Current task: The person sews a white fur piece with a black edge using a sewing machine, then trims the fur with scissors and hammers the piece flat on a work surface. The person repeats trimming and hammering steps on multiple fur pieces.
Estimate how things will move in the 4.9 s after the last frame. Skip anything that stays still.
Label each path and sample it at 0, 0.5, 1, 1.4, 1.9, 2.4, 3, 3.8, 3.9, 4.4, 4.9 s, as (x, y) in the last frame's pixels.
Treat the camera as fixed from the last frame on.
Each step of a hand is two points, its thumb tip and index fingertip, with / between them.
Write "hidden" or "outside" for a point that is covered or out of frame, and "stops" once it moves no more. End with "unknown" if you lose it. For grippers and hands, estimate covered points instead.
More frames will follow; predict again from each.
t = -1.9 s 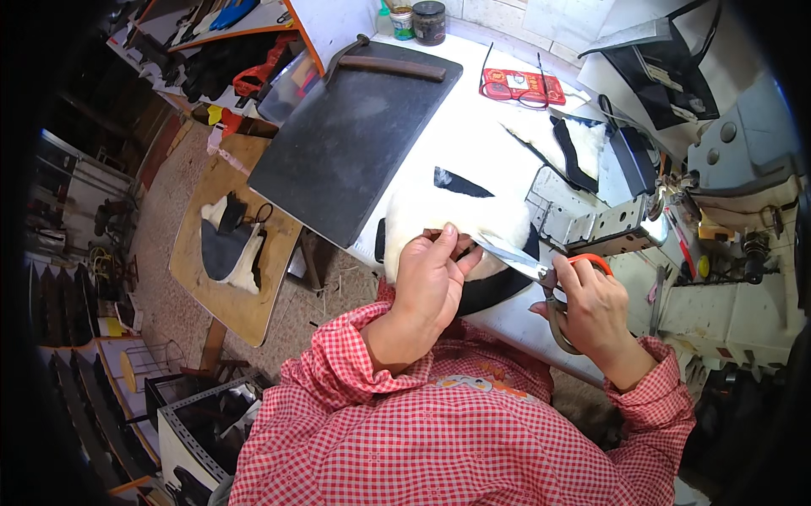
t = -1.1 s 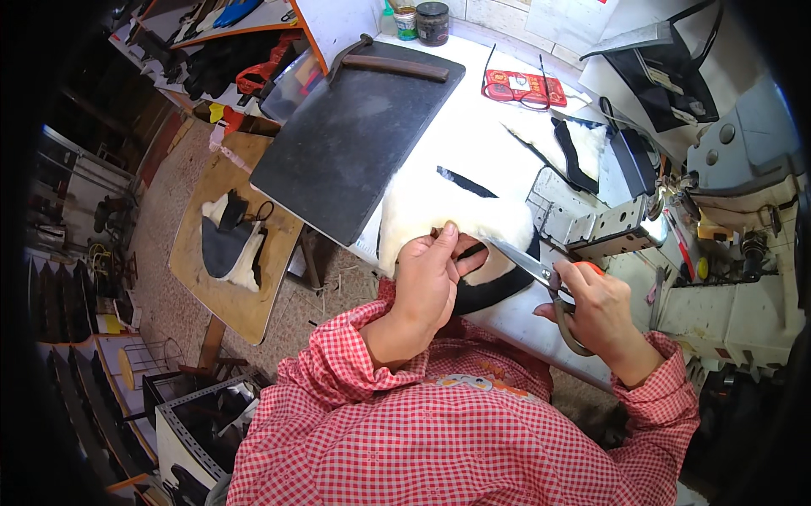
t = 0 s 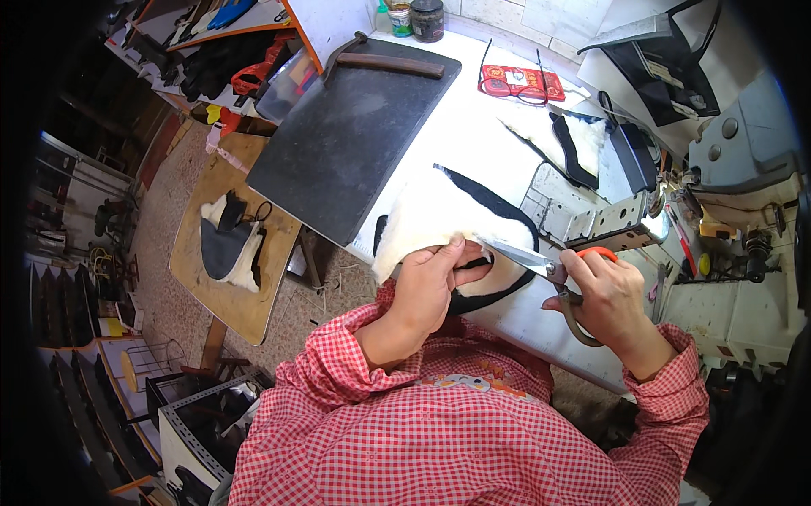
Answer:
large scissors with orange and grey handles: (554, 272) (559, 281) (647, 277) stops
large white fur piece: (451, 218) (447, 225) (430, 235) (400, 269) (312, 301) (528, 240) (511, 236) (506, 200) (501, 206) (489, 204) (476, 201)
black shoe upper with fur-lined tongue: (494, 205) (494, 205) (494, 205) (494, 205) (494, 205) (458, 242) (472, 245) (481, 253) (472, 255) (449, 263) (481, 277)
left hand: (455, 233)/(478, 234) (424, 232)/(444, 239) (365, 235)/(390, 208) (335, 255)/(362, 232) (317, 312)/(290, 295) (434, 264)/(444, 228) (436, 263)/(452, 239) (458, 232)/(450, 216) (443, 217)/(434, 197) (430, 219)/(419, 192) (427, 247)/(442, 224)
right hand: (544, 305)/(566, 259) (551, 313)/(572, 271) (652, 308)/(665, 273) (428, 284)/(403, 273) (341, 333)/(324, 303) (537, 255)/(540, 237) (643, 291)/(654, 274) (536, 269)/(531, 236) (541, 278)/(538, 243) (493, 307)/(485, 289) (520, 266)/(510, 242)

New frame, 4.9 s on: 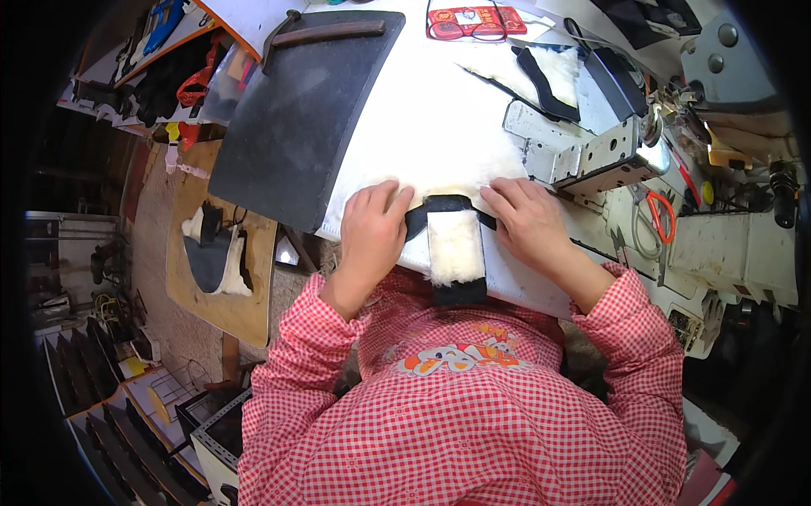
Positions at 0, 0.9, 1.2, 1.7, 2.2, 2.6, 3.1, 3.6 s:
large white fur piece: (444, 154) (451, 173) (450, 175) (451, 177) (450, 183) stops
black shoe upper with fur-lined tongue: (454, 243) (456, 250) (457, 251) (449, 256) (449, 260) (460, 260) stops
left hand: (399, 215)/(410, 187) (400, 228)/(418, 209) (406, 232)/(422, 212) (419, 233)/(424, 213) (417, 237)/(425, 223) (441, 241)/(441, 227) stops
right hand: (505, 217)/(489, 193) (507, 232)/(499, 212) (489, 242)/(485, 219) (462, 237)/(460, 225) (463, 248)/(465, 245) (504, 238)/(501, 215) (518, 251)/(520, 245) (514, 261)/(517, 255)

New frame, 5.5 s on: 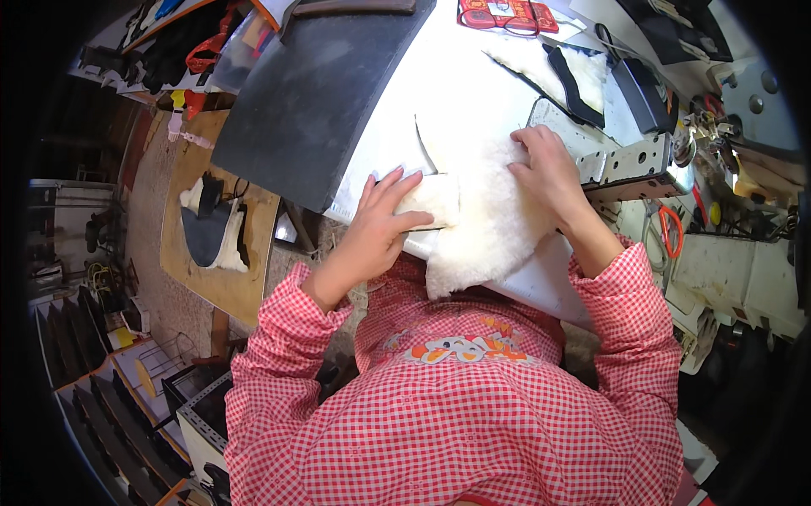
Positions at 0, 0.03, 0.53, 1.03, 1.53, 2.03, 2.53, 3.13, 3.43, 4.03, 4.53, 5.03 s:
large white fur piece: (488, 209) (488, 207) (484, 209) (483, 211) (483, 213) (479, 213) (478, 212) (482, 217) (478, 216) (466, 204) (467, 194) (482, 198)
black shoe upper with fur-lined tongue: (431, 202) (431, 201) (435, 196) (439, 199) (440, 211) (439, 210) (374, 198) (411, 202) (410, 202) (406, 193) (400, 184) (401, 138)
left hand: (397, 235)/(421, 222) (399, 233)/(423, 220) (439, 204)/(435, 173) (436, 200)/(444, 175) (429, 201)/(450, 189) (431, 202)/(444, 189) (439, 206)/(450, 190) (401, 241)/(390, 215) (387, 254)/(372, 234) (435, 204)/(431, 197) (434, 194)/(432, 184) (449, 171)/(448, 147)
right hand: (511, 167)/(513, 144) (513, 166)/(514, 143) (498, 153)/(506, 144) (495, 145)/(505, 136) (483, 160)/(496, 142) (480, 156)/(492, 142) (481, 156)/(487, 132) (470, 223)/(455, 201) (468, 221)/(454, 200) (464, 222)/(453, 197) (467, 221)/(456, 199) (525, 190)/(543, 167)

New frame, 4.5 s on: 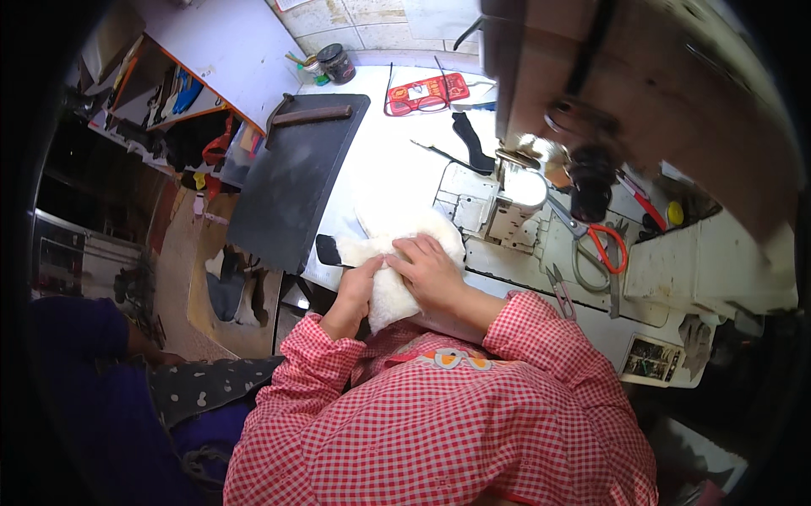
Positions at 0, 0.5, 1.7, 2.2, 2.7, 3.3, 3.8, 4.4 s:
large white fur piece: (405, 253) (404, 254) (442, 236) (485, 217) (517, 227) (527, 228) (527, 230) (503, 231)
black shoe upper with fur-lined tongue: (352, 250) (338, 219) (343, 186) (406, 144) (438, 156) (449, 159) stops
left hand: (381, 256)/(384, 249) (372, 238)/(375, 219) (386, 222)/(385, 182) (443, 183)/(446, 146) (476, 197)/(483, 166) (486, 206)/(491, 178) (490, 208)/(496, 177) (489, 202)/(497, 186)
right hand: (403, 274)/(391, 258) (436, 243)/(456, 220) (494, 248)/(498, 209) (545, 214)/(554, 183) (575, 238)/(583, 208) (583, 241)/(590, 212) (583, 243)/(593, 216) (513, 219)/(517, 214)

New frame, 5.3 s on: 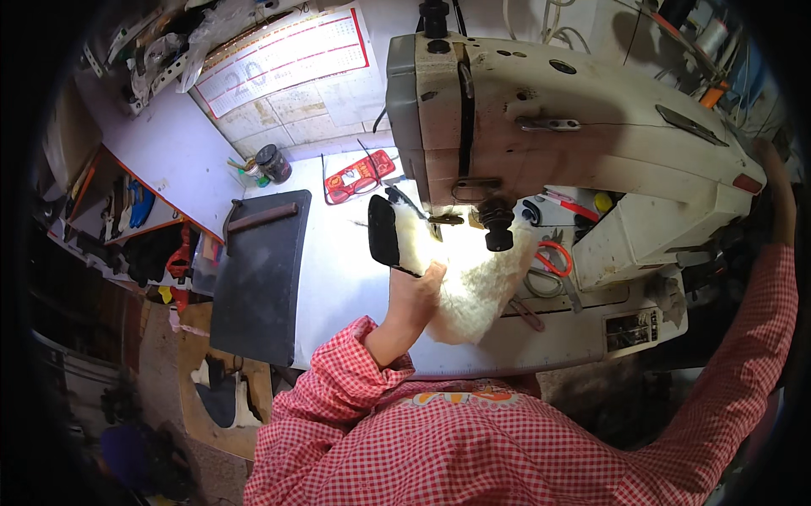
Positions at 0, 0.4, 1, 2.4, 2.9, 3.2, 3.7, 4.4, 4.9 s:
black shoe upper with fur-lined tongue: (404, 238) (400, 240) (402, 242) (396, 239) (395, 258) (394, 253) (387, 246) (391, 245) (392, 232)
sewing machine handwheel: (763, 158) (763, 178) (763, 197) stops
left hand: (439, 261)/(440, 252) (438, 263)/(441, 251) (439, 262)/(441, 248) (442, 264)/(443, 250) (440, 275)/(445, 271) (440, 274)/(444, 269) (435, 270)/(437, 260) (439, 268)/(441, 255) (438, 260)/(443, 255)
right hand: (755, 139)/(758, 139) (764, 163)/(765, 154) (758, 212)/(755, 208) (664, 257)/(690, 247) (653, 263)/(678, 254) (621, 278)/(659, 260) (517, 280)/(492, 274) (499, 286)/(488, 274) (490, 290)/(480, 278)

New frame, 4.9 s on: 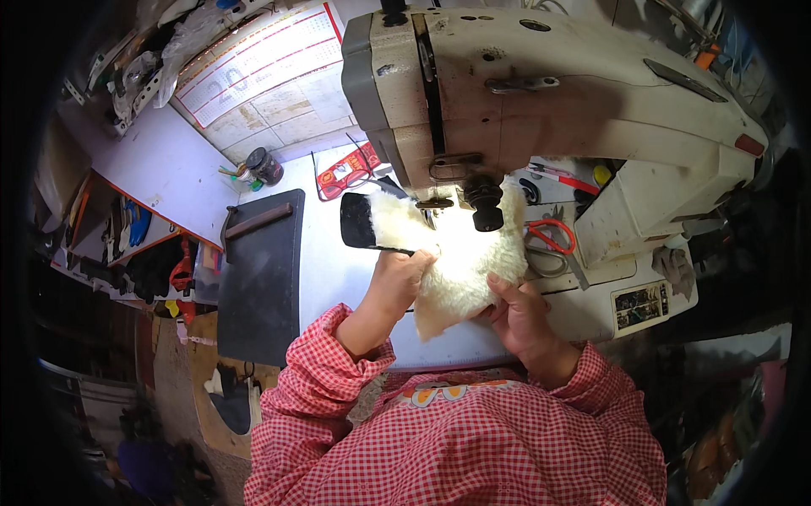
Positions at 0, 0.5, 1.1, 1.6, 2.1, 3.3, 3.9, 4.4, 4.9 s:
large white fur piece: (469, 259) (464, 254) (463, 252) (463, 248) (457, 246) (462, 248) (462, 244) (438, 232) (375, 281)
black shoe upper with fur-lined tongue: (384, 223) (383, 208) (383, 201) (381, 193) (379, 195) (383, 207) (384, 205) (360, 200) (318, 314)
left hand: (433, 247)/(440, 241) (427, 242)/(440, 244) (427, 238)/(439, 233) (424, 235)/(432, 236) (423, 228)/(435, 227) (423, 242)/(435, 242) (419, 218)/(428, 212) (389, 206)/(400, 196) (348, 294)/(339, 281)
right hand: (491, 274)/(479, 262) (489, 268)/(476, 256) (512, 236)/(496, 227) (505, 211)/(500, 197) (554, 231)/(568, 211) (660, 235)/(690, 218) (759, 171)/(753, 161) (766, 166)/(759, 159) (555, 290)/(555, 265)

